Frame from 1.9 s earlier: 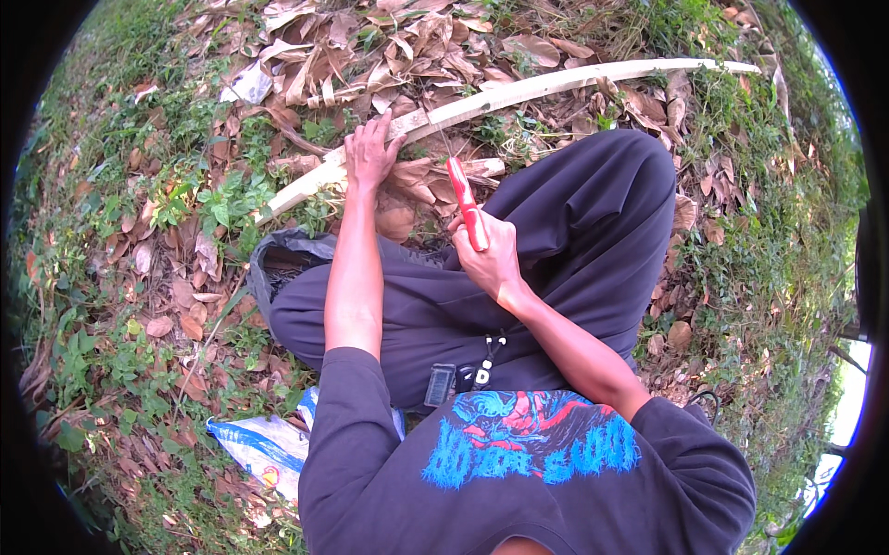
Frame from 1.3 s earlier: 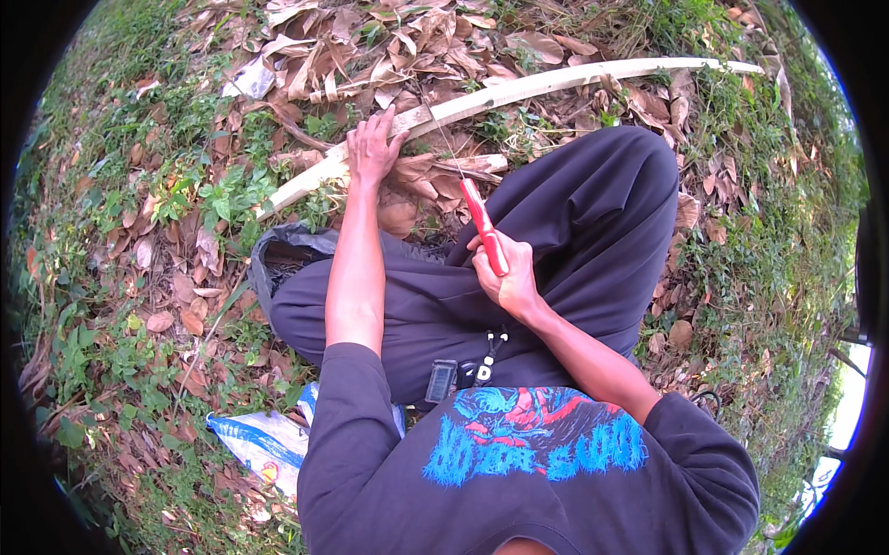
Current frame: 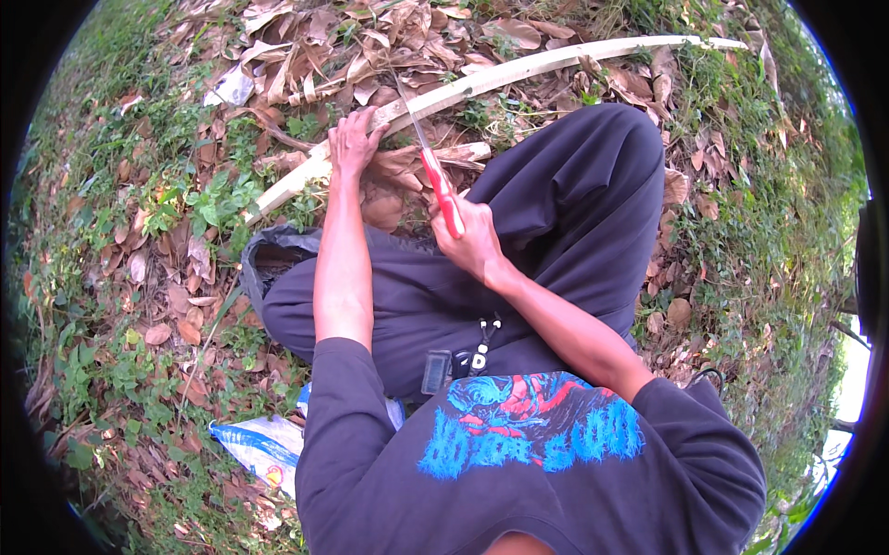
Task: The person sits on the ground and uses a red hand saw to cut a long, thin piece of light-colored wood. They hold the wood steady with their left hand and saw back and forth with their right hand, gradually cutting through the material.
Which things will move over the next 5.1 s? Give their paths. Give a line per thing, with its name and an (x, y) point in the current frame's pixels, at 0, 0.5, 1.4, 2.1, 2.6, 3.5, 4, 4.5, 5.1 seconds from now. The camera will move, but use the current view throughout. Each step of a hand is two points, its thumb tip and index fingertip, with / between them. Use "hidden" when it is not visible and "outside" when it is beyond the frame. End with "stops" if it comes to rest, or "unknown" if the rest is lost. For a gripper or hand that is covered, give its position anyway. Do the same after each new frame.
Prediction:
red-handled hand saw: (429, 160) (420, 143) (437, 161) (429, 128) (446, 146) (449, 155) (440, 179) (452, 189) (424, 144)
long thin piece of light-colored wood: (482, 80) (482, 80) (478, 81) (458, 91) (454, 94) (460, 92) (468, 87) (479, 83) (482, 84)
left hand: (386, 125)/(372, 106) (387, 125)/(371, 106) (389, 123)/(370, 109) (400, 118)/(378, 106) (403, 121)/(381, 111) (402, 120)/(380, 110) (394, 122)/(374, 112) (386, 133)/(364, 111) (375, 144)/(361, 117)
right hand: (437, 218)/(436, 211) (428, 194)/(425, 186) (444, 216)/(448, 218) (446, 171)/(439, 173) (465, 198)/(457, 203) (466, 211)/(461, 216) (453, 242)/(449, 242) (463, 255)/(461, 252) (430, 196)/(435, 196)

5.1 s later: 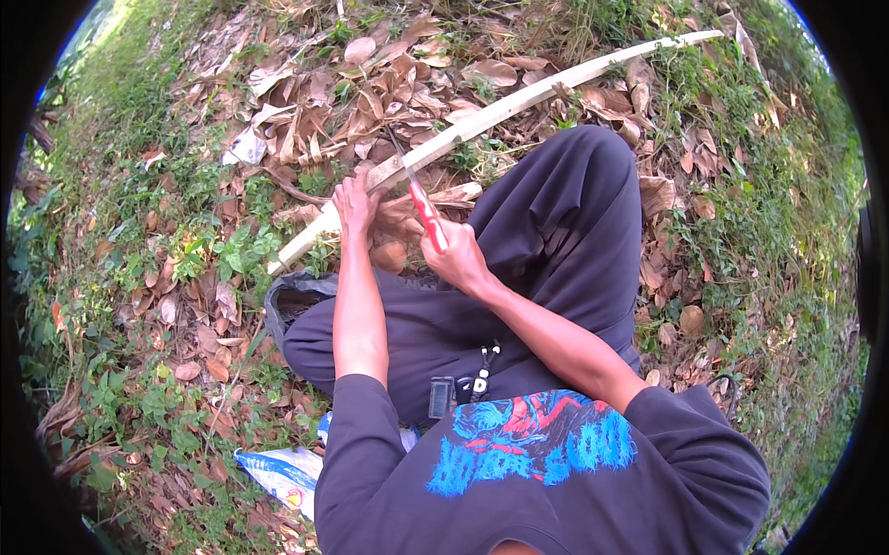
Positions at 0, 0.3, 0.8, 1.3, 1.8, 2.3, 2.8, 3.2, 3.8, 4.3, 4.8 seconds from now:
red-handled hand saw: (417, 190) (425, 209) (437, 229) (413, 184) (408, 172) (425, 188) (447, 219) (429, 190) (431, 182) (433, 178) (432, 190)
long thin piece of light-colored wood: (472, 126) (471, 127) (474, 126) (470, 126) (469, 125) (468, 128) (470, 126) (465, 131) (455, 136) stops
left hand: (381, 193)/(366, 169) (387, 186)/(368, 166) (389, 184)/(369, 168) (388, 184)/(368, 167) (387, 183)/(368, 167) (389, 184)/(368, 169) (391, 183)/(369, 170) (394, 180)/(373, 167) stops
right hand: (427, 237)/(432, 236) (438, 260)/(442, 262) (452, 284)/(458, 285) (422, 231)/(433, 235) (417, 213)/(426, 217) (439, 232)/(446, 235) (463, 271)/(464, 274) (444, 235)/(449, 241) (451, 224)/(450, 230) (451, 220)/(447, 228) (450, 234)/(452, 240)

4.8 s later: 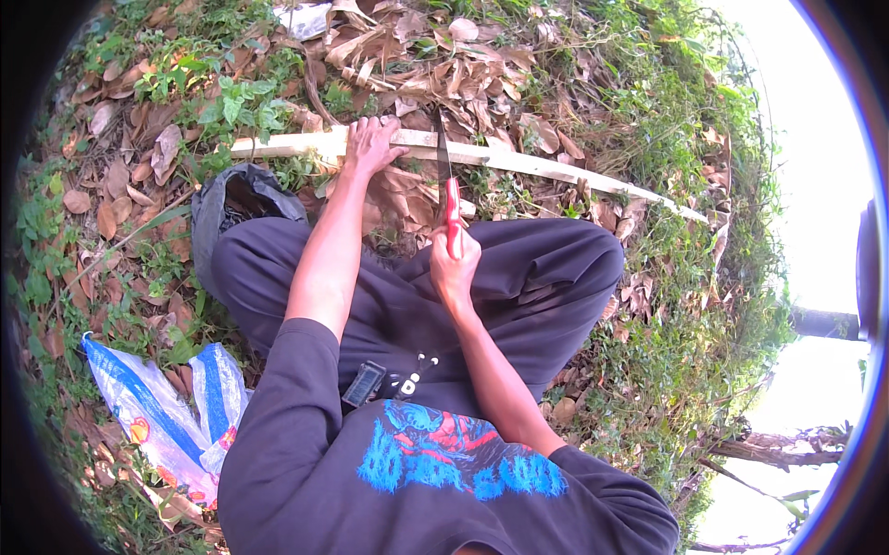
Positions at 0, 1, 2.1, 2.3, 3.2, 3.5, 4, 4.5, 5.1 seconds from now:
red-handled hand saw: (451, 187) (450, 207) (447, 228) (436, 229) (458, 229) (458, 225) (473, 203) (459, 220) (456, 203)
long thin piece of light-colored wood: (479, 155) (485, 157) (494, 159) (508, 159) (492, 158) (490, 157) (484, 155) stops
left hand: (406, 149)/(395, 124) (402, 151)/(395, 125) (397, 151)/(393, 123) (385, 152)/(386, 116) (392, 157)/(397, 124) (396, 158)/(399, 124) stops
right hand: (440, 234)/(437, 240) (436, 263)/(429, 262) (425, 285)/(423, 284) (417, 285)/(415, 281) (442, 281)/(442, 283) (443, 278)/(436, 277) (462, 256)/(455, 254) (447, 273)/(440, 271) (444, 253)/(437, 251)

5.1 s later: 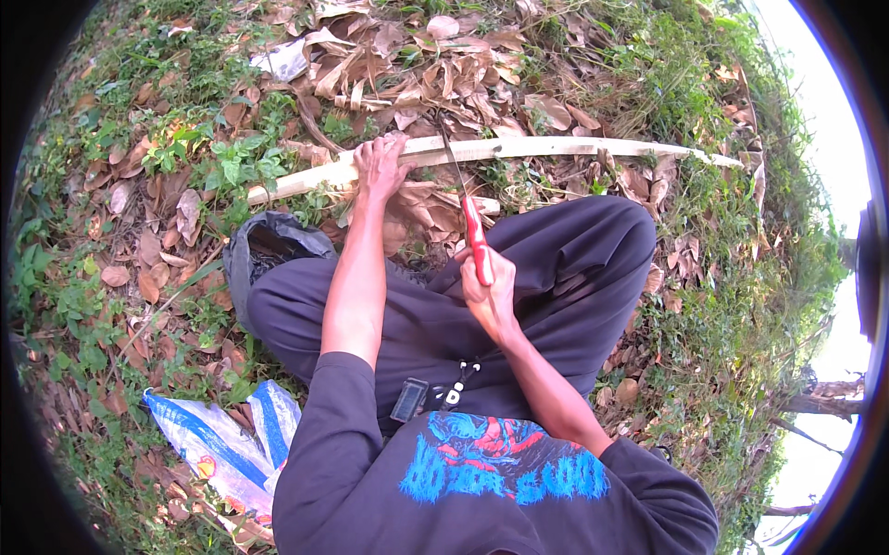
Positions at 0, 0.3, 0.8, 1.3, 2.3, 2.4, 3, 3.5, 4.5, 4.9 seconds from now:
red-handled hand saw: (469, 207) (466, 189) (458, 178) (447, 207) (475, 186) (476, 186) (482, 178) (490, 183) (504, 197) (503, 202)
long thin piece of light-colored wood: (493, 147) (493, 150) (494, 148) (491, 147) (493, 153) (495, 153) (498, 154) (494, 148) (508, 157) (496, 157)
left hand: (412, 165)/(405, 136) (414, 167)/(407, 138) (412, 164)/(407, 135) (411, 163)/(402, 134) (414, 170)/(401, 144) (416, 171)/(401, 145) (412, 174)/(415, 144) (356, 171)/(344, 154) (368, 187)/(356, 177) (368, 169)/(356, 160)
right hand: (467, 259)/(461, 258) (462, 240)/(456, 241) (458, 222)/(450, 223) (444, 264)/(436, 263) (476, 235)/(465, 234) (477, 235)/(466, 234) (481, 223)/(470, 224) (492, 230)/(480, 231) (514, 242)/(501, 239) (509, 248)/(496, 247)

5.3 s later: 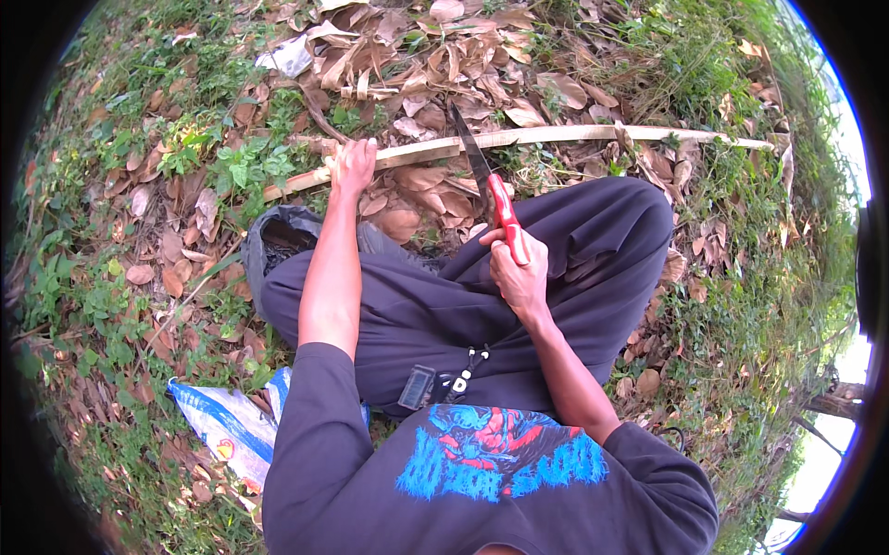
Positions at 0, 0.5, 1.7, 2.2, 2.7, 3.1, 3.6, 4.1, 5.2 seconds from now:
red-handled hand saw: (493, 186) (483, 192) (472, 194) (481, 211) (475, 210) (472, 189) (476, 182) (469, 204) (479, 175)
left hand: (372, 146)/(366, 148) (369, 146)/(365, 148) (358, 134)/(356, 146) (359, 129)/(358, 143) (359, 130)/(358, 145) (359, 131)/(357, 146) (366, 137)/(365, 149) stops
right hand: (495, 241)/(484, 241) (483, 250)/(476, 250) (471, 250)/(469, 250) (478, 273)/(476, 271) (470, 258)/(465, 259) (468, 243)/(464, 246) (479, 227)/(478, 233) (465, 243)/(465, 248) (482, 223)/(476, 231)

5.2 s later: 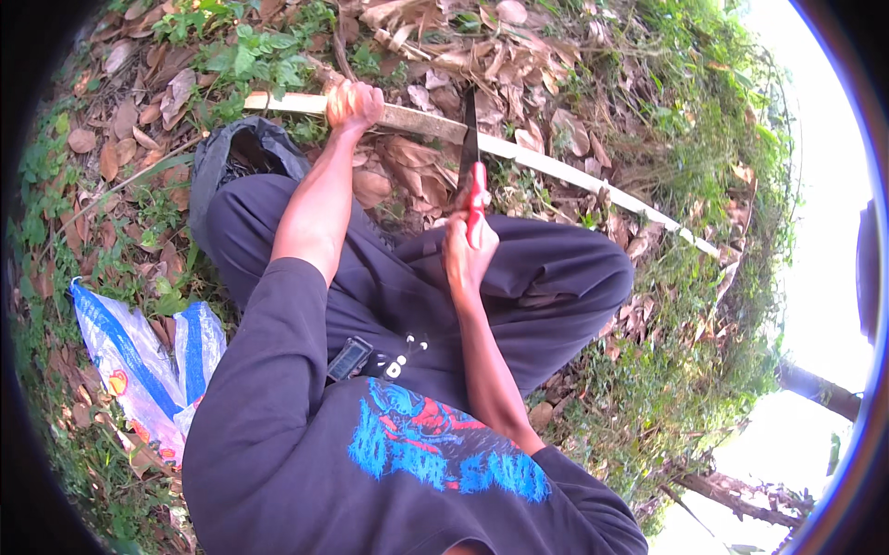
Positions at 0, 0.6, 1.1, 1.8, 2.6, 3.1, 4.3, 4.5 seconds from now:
red-handled hand saw: (475, 173) (473, 169) (456, 194) (471, 192) (476, 182) (474, 172) (468, 231) (487, 237)
long thin piece of light-colored wood: (500, 147) (500, 145) (496, 140) (506, 142) (521, 155) (513, 147) stops
right hand: (457, 220)/(449, 225) (456, 217)/(447, 222) (433, 249)/(427, 249) (448, 249)/(439, 249) (454, 230)/(449, 232) (454, 217)/(452, 228) (440, 296)/(436, 293) (464, 296)/(453, 294)

